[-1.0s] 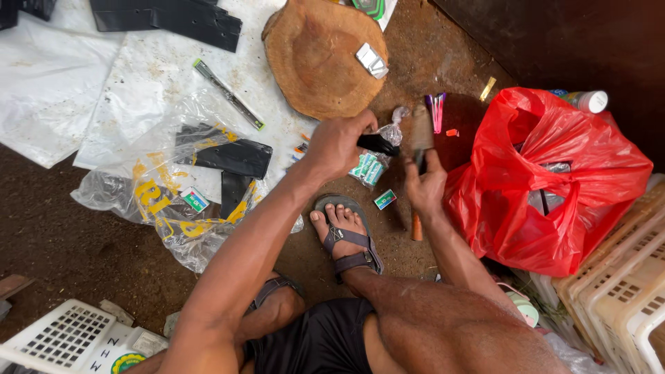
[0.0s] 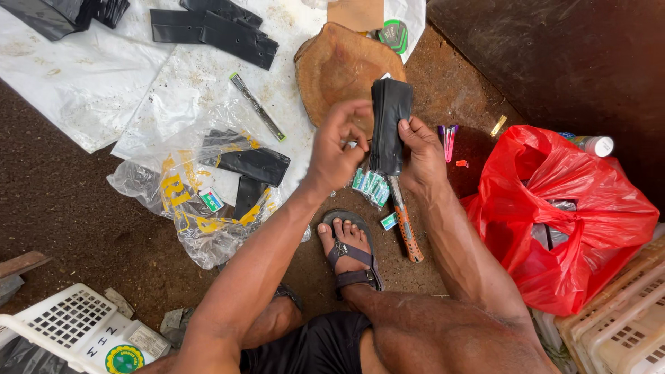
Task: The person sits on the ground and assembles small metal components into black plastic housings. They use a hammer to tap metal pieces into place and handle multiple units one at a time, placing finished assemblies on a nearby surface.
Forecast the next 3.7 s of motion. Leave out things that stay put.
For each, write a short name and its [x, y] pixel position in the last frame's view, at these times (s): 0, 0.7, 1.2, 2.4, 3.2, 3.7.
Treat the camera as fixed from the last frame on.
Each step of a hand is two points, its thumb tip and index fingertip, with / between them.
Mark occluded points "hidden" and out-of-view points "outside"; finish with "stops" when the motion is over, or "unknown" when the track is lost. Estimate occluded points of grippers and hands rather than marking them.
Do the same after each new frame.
stack of black plastic sleeves: [390, 127] [347, 115] [353, 104] [341, 98] [296, 102] [308, 99]
thin stack of black plastic sleeves: hidden hidden hidden hidden [368, 73] [340, 46]
left hand: [366, 144]/[373, 112] [357, 119]/[352, 120] [355, 117]/[351, 121] [353, 111]/[343, 123] [299, 115]/[297, 125] [317, 108]/[314, 121]
right hand: [401, 122]/[393, 117] [368, 128]/[367, 119] [372, 129]/[372, 122] [366, 115]/[369, 115] [380, 76]/[379, 80] [333, 118]/[327, 105]

